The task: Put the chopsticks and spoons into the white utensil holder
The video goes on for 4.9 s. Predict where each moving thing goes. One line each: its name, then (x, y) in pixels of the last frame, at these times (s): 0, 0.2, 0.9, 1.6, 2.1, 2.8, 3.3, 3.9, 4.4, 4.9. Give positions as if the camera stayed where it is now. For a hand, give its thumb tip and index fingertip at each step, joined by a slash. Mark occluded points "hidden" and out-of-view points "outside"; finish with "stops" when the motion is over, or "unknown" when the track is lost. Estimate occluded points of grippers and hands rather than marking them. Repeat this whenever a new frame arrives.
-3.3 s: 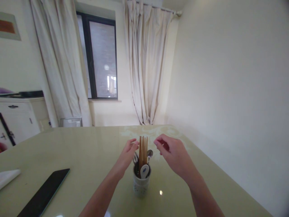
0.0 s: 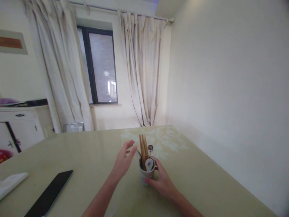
white utensil holder: (147, 174) (142, 182) (143, 180) (144, 180) (144, 180) (144, 180) (144, 180) stops
small round metal spoon: (150, 149) (150, 149) (150, 149) (150, 149) (150, 149) (150, 149) (150, 149) (150, 149) (145, 157) (145, 156)
bundle of wooden chopsticks: (144, 150) (140, 158) (129, 141) (116, 164) (122, 147) (121, 164) (125, 165) (128, 163) (130, 161) (129, 159)
left hand: (137, 146)/(135, 143) (145, 142)/(145, 144) (122, 121)/(126, 125) (117, 144)/(118, 144) (120, 155)/(123, 154) (120, 165)/(126, 158) (124, 169)/(128, 157) (128, 175)/(130, 158) (127, 165)/(132, 163) (130, 164)/(131, 155)
right hand: (146, 180)/(149, 158) (142, 192)/(144, 163) (142, 191)/(145, 163) (143, 190)/(145, 163) (143, 190)/(145, 164) (142, 190)/(145, 163) (143, 190)/(145, 163) (139, 155)/(141, 142) (138, 156)/(138, 155) (145, 150)/(143, 154)

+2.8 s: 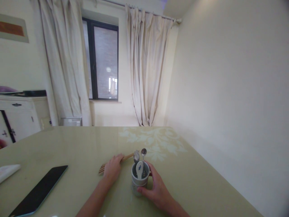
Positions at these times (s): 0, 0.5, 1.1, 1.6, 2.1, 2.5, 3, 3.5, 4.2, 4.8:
small round metal spoon: (144, 154) (144, 154) (144, 154) (144, 157) (143, 156) (146, 137) (144, 140) (143, 142) (147, 144) (148, 144)
bundle of wooden chopsticks: (117, 162) (121, 163) (122, 161) (126, 155) (124, 153) stops
left hand: (117, 162)/(123, 156) (120, 167)/(125, 155) (124, 173)/(127, 156) (124, 163)/(129, 161) (127, 162)/(128, 154) (126, 159)/(128, 152) (126, 159)/(126, 152) (127, 161)/(126, 151) (125, 160)/(129, 154) (125, 160)/(128, 154)
right hand: (138, 190)/(143, 163) (139, 190)/(143, 162) (138, 155)/(140, 141) (136, 155)/(136, 154) (143, 150)/(142, 154) (157, 126)/(157, 128) (151, 137)/(148, 136) (149, 139)/(147, 138) (155, 140)/(152, 139) (155, 139)/(152, 139)

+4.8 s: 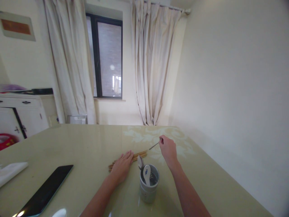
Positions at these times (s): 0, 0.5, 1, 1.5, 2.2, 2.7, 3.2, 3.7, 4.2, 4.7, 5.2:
white ceramic spoon: (147, 174) (147, 174) (147, 174) (147, 174) (147, 174) (147, 174) (147, 174) (147, 174) (147, 174) (150, 169) (149, 145)
small round metal spoon: (155, 145) (154, 144) (153, 146) (152, 145) (142, 140) (129, 151) stops
oval metal spoon: (140, 163) (140, 163) (140, 163) (140, 163) (140, 163) (139, 163) (148, 160) (148, 140) (124, 150) (126, 153) (130, 159)
left hand: (131, 160)/(134, 154) (131, 161)/(134, 154) (131, 160)/(133, 155) (131, 160)/(134, 155) (132, 146)/(135, 146) (121, 155)/(123, 156) (121, 156)/(123, 159) (139, 143)/(142, 139) (118, 154)/(122, 155) (119, 154)/(122, 154) (146, 147)/(149, 146)
right hand: (162, 140)/(159, 140) (161, 140)/(157, 139) (160, 140)/(157, 140) (158, 140)/(155, 141) (147, 139)/(148, 134) (133, 168)/(139, 162) (147, 154)/(146, 155) (155, 136)/(152, 136) (145, 170)/(145, 157) (152, 161)/(145, 161) (149, 145)/(145, 144)

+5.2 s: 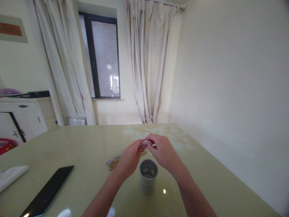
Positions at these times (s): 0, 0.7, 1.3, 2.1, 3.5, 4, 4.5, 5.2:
white utensil holder: (148, 178) (148, 178) (143, 191) (143, 191) (143, 191) (144, 192) (144, 167) (145, 168)
white ceramic spoon: (146, 143) (117, 153) (112, 158) stops
wooden chopstick: hidden hidden hidden (157, 146) (149, 166) (149, 166) (149, 166) hidden
wooden chopstick: hidden hidden hidden hidden (137, 140) (163, 134) (153, 138) (142, 146)
left hand: (145, 145)/(148, 143) (114, 151)/(114, 152) (122, 165)/(126, 165) (146, 155)/(144, 156) (131, 148)/(131, 149) (146, 181)/(137, 151) (147, 171)/(144, 154) (126, 160)/(128, 160)
right hand: (147, 143)/(143, 142) (158, 166)/(150, 165) (153, 176)/(144, 178) (155, 143)/(151, 141) (151, 142)/(152, 148) (164, 130)/(162, 133) (153, 135)/(152, 134) (145, 145)/(146, 149)

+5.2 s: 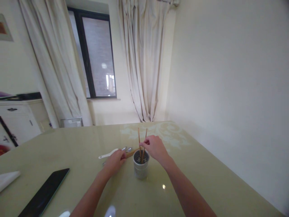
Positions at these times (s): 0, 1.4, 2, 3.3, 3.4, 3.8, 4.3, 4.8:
wooden chopstick: (130, 154) (144, 141) (140, 145) hidden hidden hidden hidden hidden
wooden chopstick: hidden hidden (128, 149) (143, 144) (143, 144) hidden hidden hidden
wooden chopstick: hidden hidden hidden (126, 153) (127, 150) (145, 134) (150, 134) (142, 143)
left hand: (123, 158)/(125, 158) (123, 156)/(125, 158) (122, 153)/(121, 156) (121, 156)/(123, 156) (120, 152)/(122, 154) (137, 142)/(138, 141) (130, 143)/(131, 147) (123, 155)/(125, 156)
right hand: (141, 143)/(143, 146) (144, 137)/(144, 141) (145, 135)/(146, 144) (145, 139)/(146, 142) (146, 137)/(146, 142) (149, 128)/(146, 129) (151, 127)/(150, 126) (142, 138)/(141, 132)

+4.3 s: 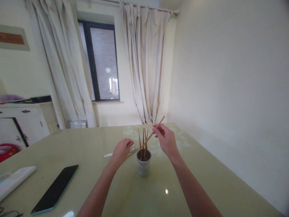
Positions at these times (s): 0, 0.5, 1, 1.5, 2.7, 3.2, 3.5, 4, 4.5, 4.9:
white ceramic spoon: (109, 155) (109, 155) (109, 155) (109, 155) (109, 155) (109, 155) (109, 155) (118, 151) (141, 134) (149, 142)
small round metal spoon: (132, 150) (132, 150) (132, 150) (132, 150) (152, 143) (146, 143) stops
oval metal spoon: (127, 149) (127, 149) (127, 149) (127, 149) (124, 149) (131, 138) (145, 140) (140, 148) stops
wooden chopstick: (152, 134) (145, 143) hidden hidden hidden hidden hidden hidden hidden hidden
wooden chopstick: (131, 154) (131, 152) (144, 134) (149, 140) hidden hidden hidden hidden hidden hidden
left hand: (133, 143)/(134, 147) (127, 155)/(128, 156) (138, 139)/(139, 140) (121, 155)/(123, 155) (119, 154)/(120, 155) (127, 147)/(128, 148) (140, 143)/(142, 144) (113, 154)/(117, 154) (138, 138)/(138, 139) (139, 140)/(138, 140)
right hand: (153, 128)/(152, 127) (144, 138)/(144, 132) (146, 130)/(144, 133) (149, 138)/(149, 141) (153, 134)/(153, 138) (149, 133)/(149, 136) (148, 131)/(146, 134) (145, 142)/(143, 144) (144, 133)/(144, 130) (151, 135)/(150, 135)

